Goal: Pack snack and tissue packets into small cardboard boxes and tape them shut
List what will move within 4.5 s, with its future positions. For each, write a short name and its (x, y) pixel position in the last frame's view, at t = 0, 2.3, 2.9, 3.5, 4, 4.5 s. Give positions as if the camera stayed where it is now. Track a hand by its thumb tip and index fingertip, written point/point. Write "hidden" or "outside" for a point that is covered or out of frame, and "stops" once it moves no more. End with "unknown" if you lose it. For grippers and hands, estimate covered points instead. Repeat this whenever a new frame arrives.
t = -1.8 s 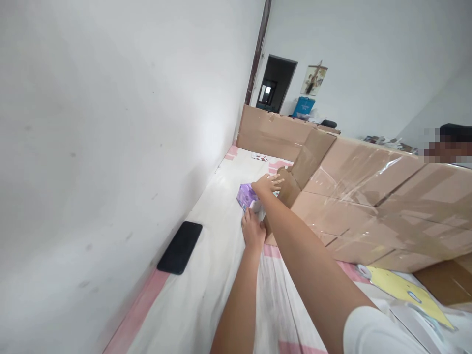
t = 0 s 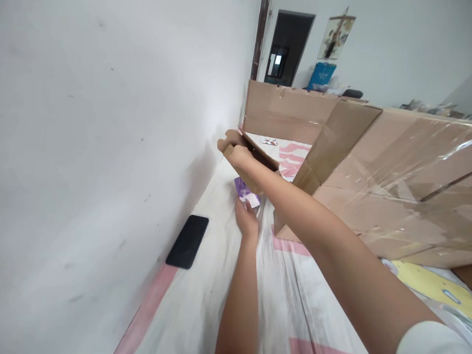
purple tissue packet: (246, 193) outside outside outside outside (389, 348)
left hand: (250, 199)/(243, 196) outside outside/(390, 323) unknown

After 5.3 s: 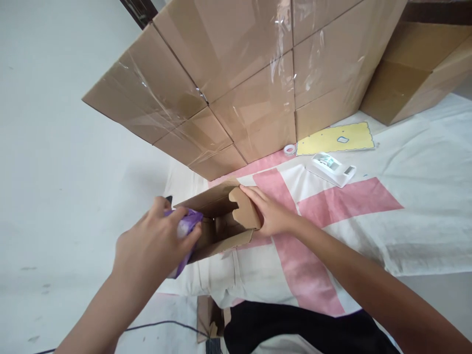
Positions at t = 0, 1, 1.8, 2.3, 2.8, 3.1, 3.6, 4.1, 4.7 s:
purple tissue packet: hidden (207, 221) (217, 213) (220, 213) (220, 215) (217, 217) (218, 216) (218, 216) hidden
small cardboard box: (218, 222) (215, 225) (219, 226) (225, 231) (227, 231) (219, 225) (227, 208) (238, 214) (243, 211)
right hand: (244, 236)/(238, 184) (243, 238)/(235, 188) (241, 241)/(237, 190) (242, 242)/(240, 190) (243, 241)/(240, 190) (241, 242)/(239, 191) (252, 232)/(244, 193) (267, 216)/(268, 167) (279, 205)/(270, 192)

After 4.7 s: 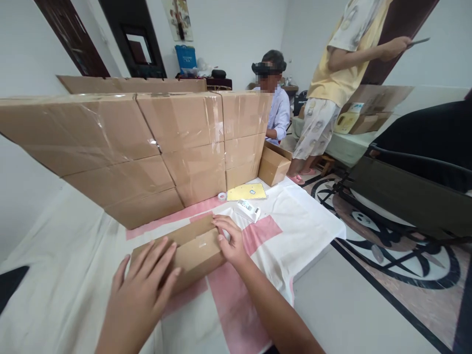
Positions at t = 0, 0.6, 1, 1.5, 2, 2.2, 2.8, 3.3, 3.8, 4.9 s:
white packet in clear plastic: (249, 209) (249, 209) (247, 208) (247, 210) (246, 211) (245, 211) (244, 215) stops
left hand: (172, 270)/(173, 247) (190, 269)/(183, 241) (192, 268)/(184, 239) (192, 269)/(184, 241) (192, 274)/(185, 243) (192, 274)/(184, 244) (191, 271)/(185, 239) (190, 269)/(183, 237) (192, 267)/(184, 235) (200, 259)/(187, 232)
right hand: (217, 235)/(210, 226) (259, 197)/(256, 208) (249, 201)/(254, 210) (243, 200)/(252, 209) (243, 199)/(250, 206) (245, 199)/(251, 207) (249, 201)/(257, 209) (251, 208)/(258, 213) (251, 210)/(255, 215) (254, 207)/(261, 210)

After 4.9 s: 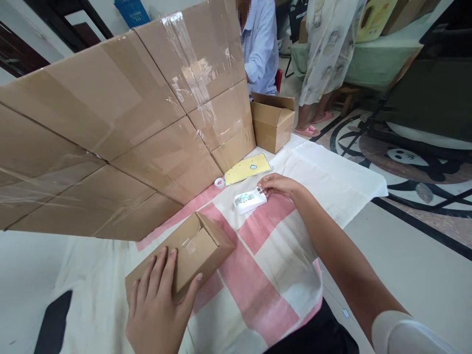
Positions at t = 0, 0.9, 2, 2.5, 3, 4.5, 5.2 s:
small cardboard box: (180, 261) (180, 261) (180, 261) (180, 261) (180, 261) (184, 262) (190, 249)
piece of clear tape: hidden hidden hidden hidden hidden outside (130, 294)
left hand: (197, 273)/(173, 248) (197, 272)/(173, 248) (194, 271)/(171, 247) (193, 270)/(170, 246) (190, 270)/(164, 252) outside (123, 295)/(131, 291)
right hand: (256, 188)/(267, 188) (257, 191)/(272, 187) (261, 192)/(273, 187) (261, 193)/(272, 187) (259, 185)/(271, 185) (153, 279)/(144, 259) (162, 279)/(157, 255)

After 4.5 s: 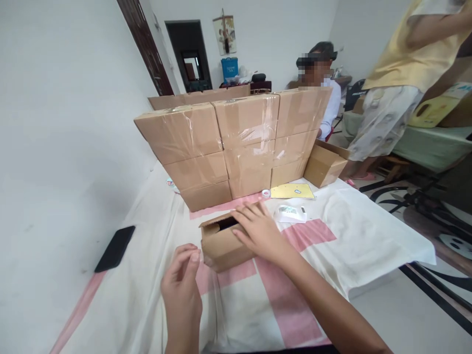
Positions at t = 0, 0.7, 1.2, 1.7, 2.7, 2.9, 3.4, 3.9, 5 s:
piece of clear tape: (201, 257) (219, 232) (232, 233) (239, 227) (238, 222) (239, 222) (240, 220) (241, 227) (239, 222)
left hand: (196, 253)/(197, 259) (220, 229)/(216, 232) (236, 226)/(230, 225) (240, 220)/(234, 220) (239, 220)/(233, 219) (239, 220)/(233, 219) (241, 219)/(234, 218) (241, 223)/(235, 216) (240, 222)/(237, 216)
right hand: (236, 228)/(232, 214) (233, 234)/(228, 219) (242, 233)/(232, 224) (253, 224)/(243, 215) (256, 225)/(251, 224) (256, 224)/(248, 221) stops

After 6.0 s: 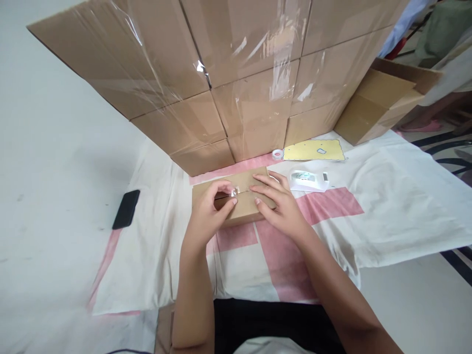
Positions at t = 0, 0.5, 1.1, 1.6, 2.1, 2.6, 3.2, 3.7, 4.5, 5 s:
left hand: (234, 199)/(234, 189) (232, 195)/(231, 186) (232, 191)/(228, 181) (231, 198)/(233, 185) (239, 202)/(239, 196) (242, 203)/(240, 200) (241, 200)/(235, 182) (236, 201)/(234, 200) (232, 197)/(231, 193) (260, 219)/(266, 216)
right hand: (257, 199)/(248, 191) (257, 200)/(249, 191) (257, 199)/(249, 191) (258, 200)/(249, 191) (257, 200)/(249, 192) (257, 198)/(248, 191) (259, 197)/(248, 191) (258, 198)/(249, 190) (324, 153)/(315, 149) (329, 147)/(326, 149)

